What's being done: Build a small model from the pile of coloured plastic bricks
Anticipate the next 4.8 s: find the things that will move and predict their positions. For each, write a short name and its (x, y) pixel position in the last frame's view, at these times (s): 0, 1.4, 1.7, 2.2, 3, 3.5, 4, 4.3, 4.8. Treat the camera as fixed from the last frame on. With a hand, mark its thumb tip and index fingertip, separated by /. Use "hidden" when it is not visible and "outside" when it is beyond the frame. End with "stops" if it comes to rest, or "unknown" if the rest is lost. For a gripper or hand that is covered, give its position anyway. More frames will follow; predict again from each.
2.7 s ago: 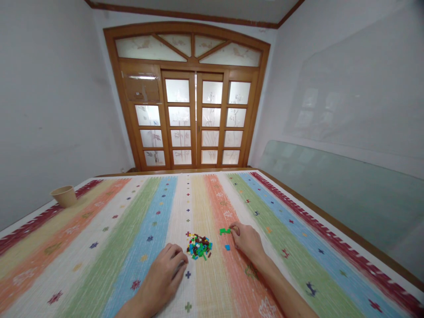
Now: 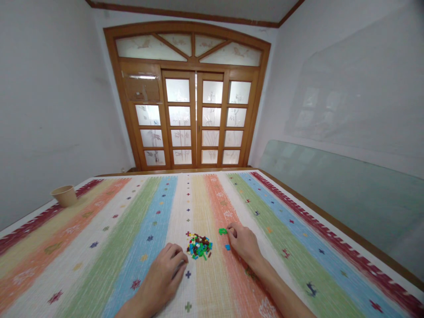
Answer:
narrow green brick: (205, 256) (205, 256) (205, 255) (206, 253) (218, 235) (224, 232) stops
right hand: (230, 231)/(226, 232) (208, 261)/(205, 260) (208, 260)/(204, 260) (209, 257)/(205, 257) (223, 237)/(220, 238) (227, 235)/(223, 234) (231, 233)/(227, 234) stops

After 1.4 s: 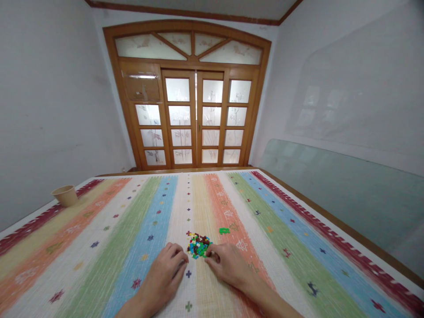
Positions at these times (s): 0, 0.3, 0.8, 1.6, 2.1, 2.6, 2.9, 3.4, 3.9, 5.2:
narrow green brick: (205, 255) (205, 255) (207, 253) (219, 235) (224, 232) stops
right hand: (208, 260)/(206, 260) (208, 260)/(204, 259) (209, 256)/(206, 256) (223, 237)/(220, 238) (228, 234)/(223, 233) (231, 233)/(227, 233) (231, 233)/(227, 233) (233, 234)/(228, 234) (234, 235)/(228, 235) (229, 236)/(227, 239)

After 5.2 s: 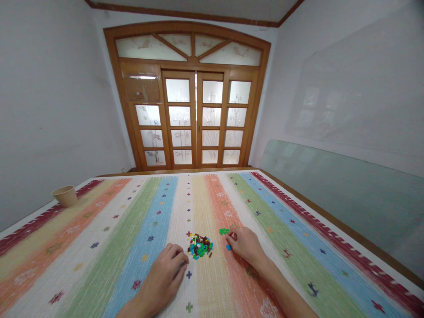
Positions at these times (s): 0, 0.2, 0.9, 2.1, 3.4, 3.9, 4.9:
right hand: (229, 237)/(227, 239) (229, 237)/(227, 238) (231, 236)/(228, 237) (224, 239)/(219, 239) (215, 250)/(210, 250) (216, 251)/(210, 251) (220, 246)/(214, 247)

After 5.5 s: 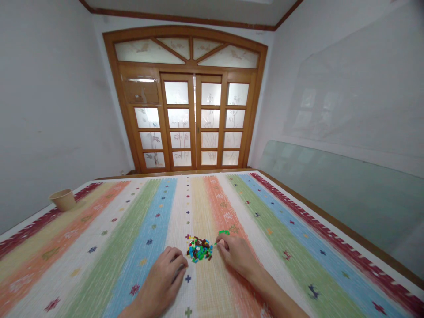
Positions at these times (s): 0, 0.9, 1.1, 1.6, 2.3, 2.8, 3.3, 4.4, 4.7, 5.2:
small green brick: (215, 245) (221, 236) (225, 235) (230, 233) stops
right hand: (222, 244)/(216, 245) (226, 239)/(221, 238) (229, 236)/(225, 237) (235, 233)/(231, 232) (238, 233)/(234, 232) (238, 234)/(234, 234) (238, 231)/(234, 230) (237, 234)/(233, 235) stops

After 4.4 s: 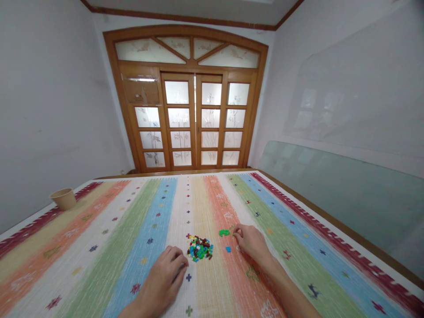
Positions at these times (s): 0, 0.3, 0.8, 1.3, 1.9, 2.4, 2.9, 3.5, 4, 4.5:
right hand: (237, 234)/(234, 234) (237, 234)/(233, 235) (238, 235)/(234, 235) (236, 235)/(232, 234) (235, 234)/(231, 233) (234, 234)/(231, 233) (234, 233)/(231, 233) (233, 232)/(229, 231) (225, 239)/(220, 239) (215, 254)/(208, 256)

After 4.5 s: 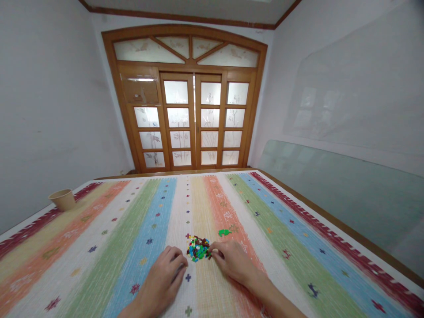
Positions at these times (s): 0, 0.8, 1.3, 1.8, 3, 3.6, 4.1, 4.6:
small green brick: (207, 254) (208, 255) (209, 255) (208, 254) (212, 247) (217, 242) (220, 237) (224, 236)
right hand: (215, 254)/(208, 256) (213, 257)/(209, 257) (212, 259)/(209, 258) (211, 259)/(209, 257) (218, 250)/(212, 250) (223, 244)/(217, 244) (226, 239)/(220, 238) (229, 237)/(222, 236)

